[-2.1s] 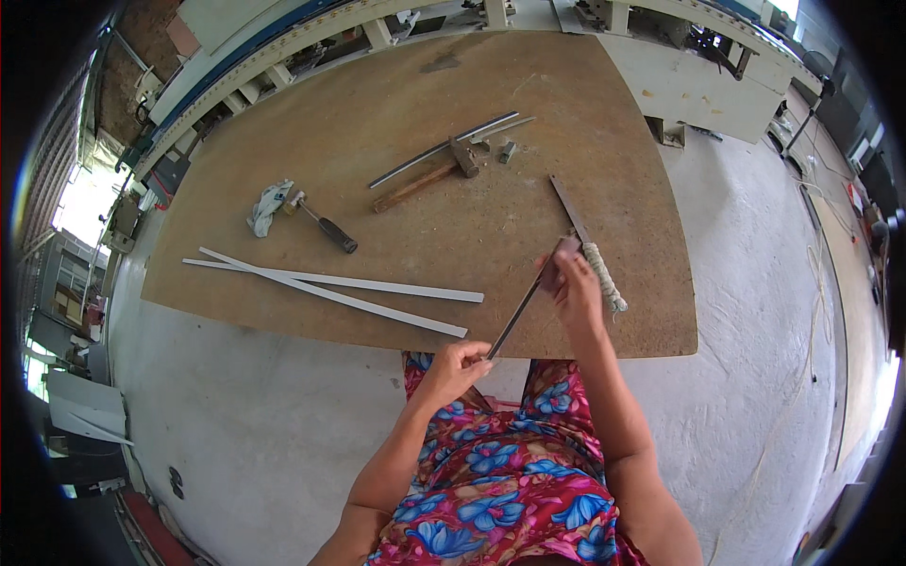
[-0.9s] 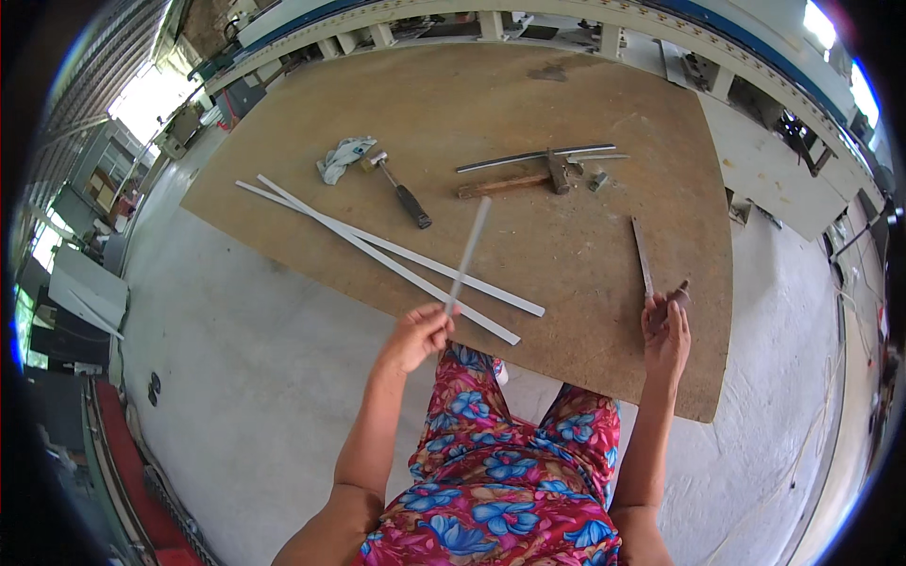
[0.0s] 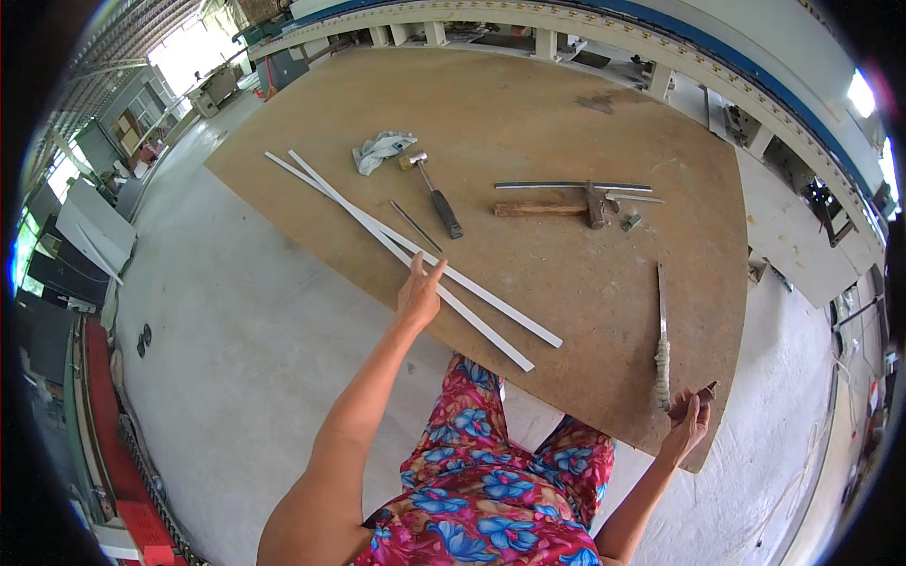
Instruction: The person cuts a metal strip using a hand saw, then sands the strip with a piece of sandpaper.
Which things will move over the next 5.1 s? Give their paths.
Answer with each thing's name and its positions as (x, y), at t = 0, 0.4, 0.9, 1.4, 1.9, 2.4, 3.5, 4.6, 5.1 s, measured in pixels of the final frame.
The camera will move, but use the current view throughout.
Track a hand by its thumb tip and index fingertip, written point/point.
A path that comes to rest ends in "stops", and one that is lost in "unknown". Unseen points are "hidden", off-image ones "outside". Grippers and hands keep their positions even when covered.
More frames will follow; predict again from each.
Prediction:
folded reddish-brown sandpaper: (691, 400) (686, 399) (638, 373) (589, 305) (612, 244) (604, 241) stops
left hand: (428, 289)/(442, 259) (441, 277)/(448, 261) (441, 274)/(447, 256) (466, 313)/(463, 287) (436, 336)/(435, 318) (440, 332)/(441, 322) (179, 534)/(264, 546) (200, 523)/(275, 538) (198, 531)/(274, 541)
right hand: (697, 398)/(696, 393) (692, 395)/(690, 392) (637, 372)/(636, 366) (589, 303)/(588, 308) (620, 264)/(633, 248) (656, 393)/(675, 376) (652, 341)/(672, 323) (629, 359)/(649, 335) (627, 359)/(645, 339)

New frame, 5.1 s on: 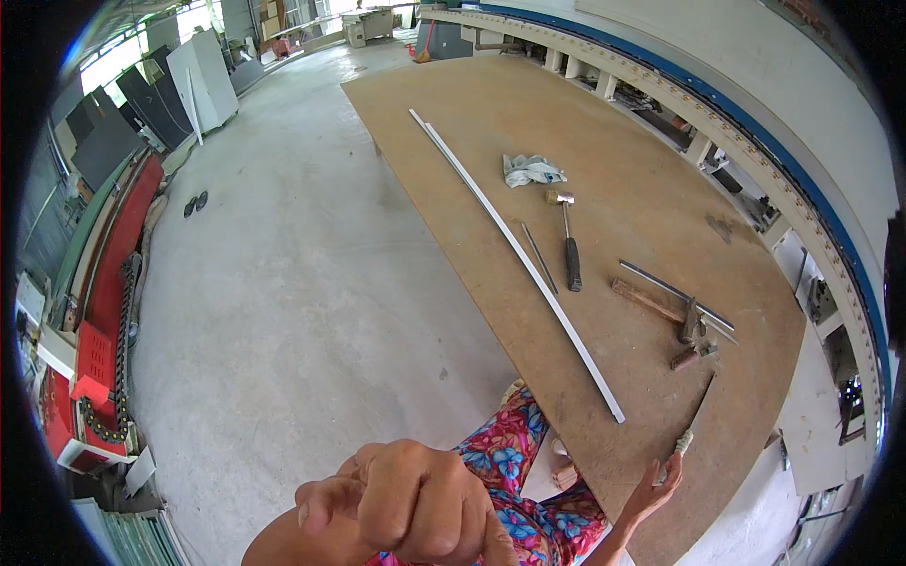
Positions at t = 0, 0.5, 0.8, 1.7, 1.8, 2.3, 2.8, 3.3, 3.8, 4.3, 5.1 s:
left hand: (293, 514)/(369, 533) (285, 554)/(341, 546) outside/(336, 562) outside outside (429, 423)/(449, 462) (513, 415)/(510, 419) (498, 416)/(492, 417) (433, 443)/(420, 431) (426, 446)/(413, 431) (437, 433)/(415, 390)
right hand: (656, 465)/(677, 454) (650, 466)/(673, 454) (649, 469)/(671, 457) (653, 468)/(668, 460) (652, 469)/(666, 460) (652, 471)/(666, 461) (643, 475)/(654, 466) (615, 469)/(621, 457) (541, 465)/(543, 452) (538, 468)/(539, 455) (540, 466)/(558, 430)

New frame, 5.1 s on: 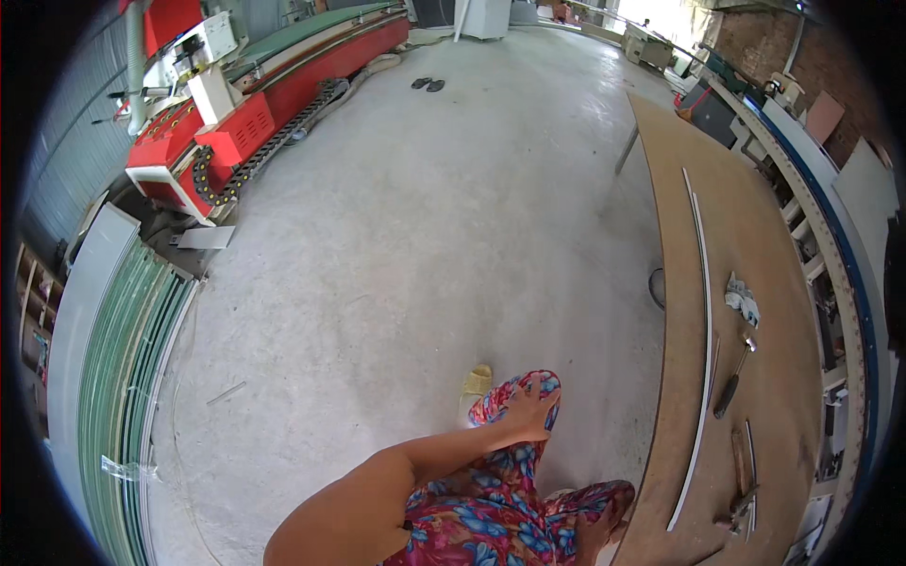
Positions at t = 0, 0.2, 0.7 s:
left hand: (546, 437)/(559, 393) (538, 413)/(539, 370) (533, 402)/(533, 358)
right hand: (580, 517)/(614, 501) (576, 503)/(614, 484) (571, 490)/(610, 473)

